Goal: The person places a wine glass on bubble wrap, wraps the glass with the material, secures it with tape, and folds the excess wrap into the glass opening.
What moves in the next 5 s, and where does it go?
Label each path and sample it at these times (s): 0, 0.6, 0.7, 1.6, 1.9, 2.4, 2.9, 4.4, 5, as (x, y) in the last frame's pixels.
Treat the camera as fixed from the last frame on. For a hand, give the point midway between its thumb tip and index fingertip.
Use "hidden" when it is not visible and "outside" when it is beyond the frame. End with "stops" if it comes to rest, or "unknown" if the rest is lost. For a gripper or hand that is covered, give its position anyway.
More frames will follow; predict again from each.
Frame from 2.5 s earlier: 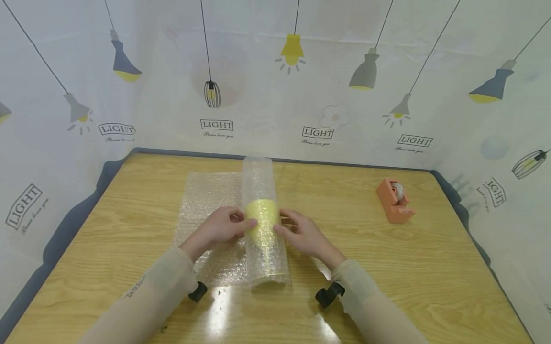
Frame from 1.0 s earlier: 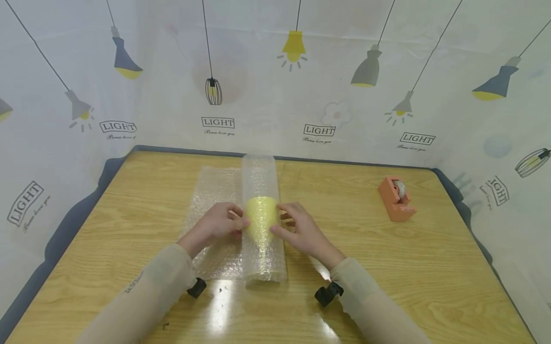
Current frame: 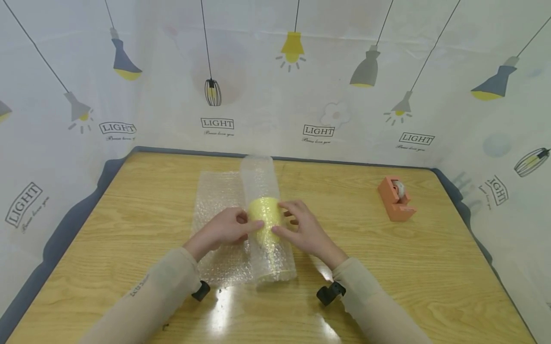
yellow wine glass: (265, 220) (264, 219) (263, 219) (259, 220) (257, 220) (253, 220) (256, 220) (263, 220) (266, 221)
clear bubble wrap sheet: (243, 224) (243, 223) (243, 223) (241, 224) (240, 224) (238, 223) (239, 223) (249, 223) (255, 224)
left hand: (259, 222) (258, 221) (257, 221) (247, 218) (245, 216) (243, 217) (246, 218) (253, 219) (255, 222)

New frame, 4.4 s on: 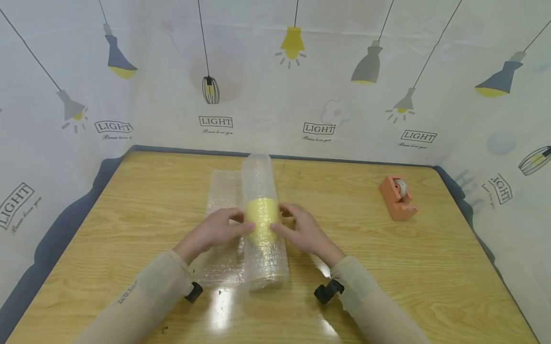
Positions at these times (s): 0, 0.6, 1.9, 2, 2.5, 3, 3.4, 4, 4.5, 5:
yellow wine glass: (263, 221) (266, 221) (261, 222) (260, 222) (259, 222) (256, 222) (257, 223) (257, 222) (252, 222) (250, 223)
left hand: (253, 219) (255, 222) (248, 222) (245, 221) (244, 218) (247, 217) (248, 217) (249, 214) (245, 216) (238, 215)
right hand: (275, 212) (278, 212) (269, 215) (267, 215) stops

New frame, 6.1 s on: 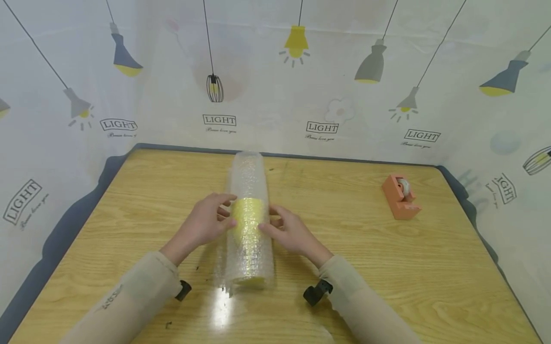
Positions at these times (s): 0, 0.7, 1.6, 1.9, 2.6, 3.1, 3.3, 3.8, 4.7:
yellow wine glass: (248, 221) (258, 221) (266, 222) stops
clear bubble wrap sheet: (247, 223) (258, 221) (266, 222) stops
left hand: (239, 207) (245, 209) (252, 210) (259, 213) (259, 223) (255, 217) (252, 214) (251, 212) (262, 214)
right hand: (264, 212) (274, 210) (277, 208) (279, 208) (281, 208) (280, 211) (279, 213) (279, 213) (285, 208)

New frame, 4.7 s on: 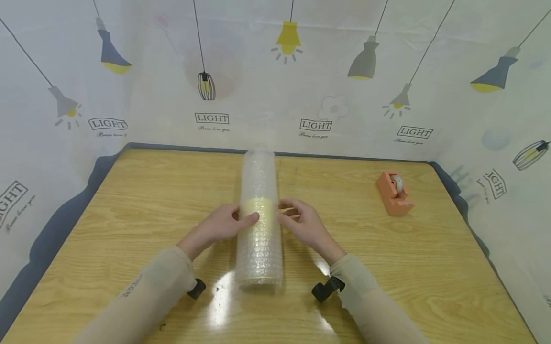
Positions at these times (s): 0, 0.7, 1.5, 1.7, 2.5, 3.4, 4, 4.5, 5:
left hand: (256, 213) (253, 210) (257, 214) (257, 219) (245, 207) (257, 211) (256, 211) (258, 211) (259, 214)

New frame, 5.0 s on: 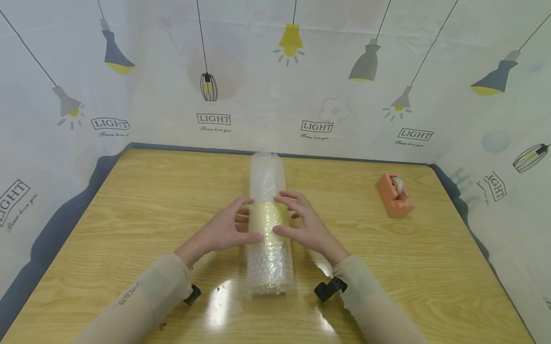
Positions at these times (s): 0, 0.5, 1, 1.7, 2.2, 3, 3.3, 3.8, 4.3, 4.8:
left hand: (260, 215) (259, 215) (273, 215) stops
right hand: (275, 211) (272, 213) (272, 213) (301, 208) (347, 197) (399, 196) (397, 199) (393, 203) (396, 194) (397, 195)

